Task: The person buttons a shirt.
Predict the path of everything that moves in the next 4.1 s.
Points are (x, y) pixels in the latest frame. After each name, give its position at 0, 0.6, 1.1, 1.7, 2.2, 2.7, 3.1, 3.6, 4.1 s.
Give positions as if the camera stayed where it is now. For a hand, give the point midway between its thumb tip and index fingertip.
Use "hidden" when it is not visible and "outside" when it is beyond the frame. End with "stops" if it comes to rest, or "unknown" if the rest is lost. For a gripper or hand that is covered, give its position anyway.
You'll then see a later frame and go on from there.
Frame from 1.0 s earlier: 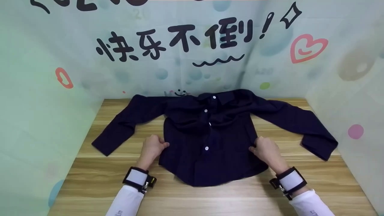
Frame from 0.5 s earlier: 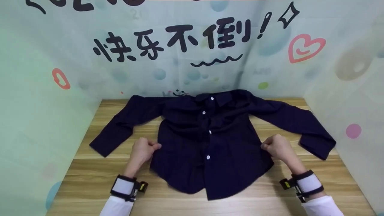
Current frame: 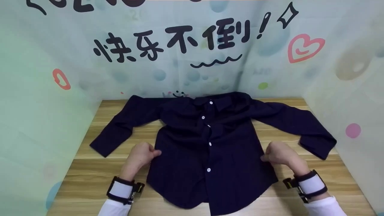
left hand: (158, 150) (214, 154) (215, 172) (219, 175) (184, 120) (172, 123) (173, 123) (172, 124) (194, 132)

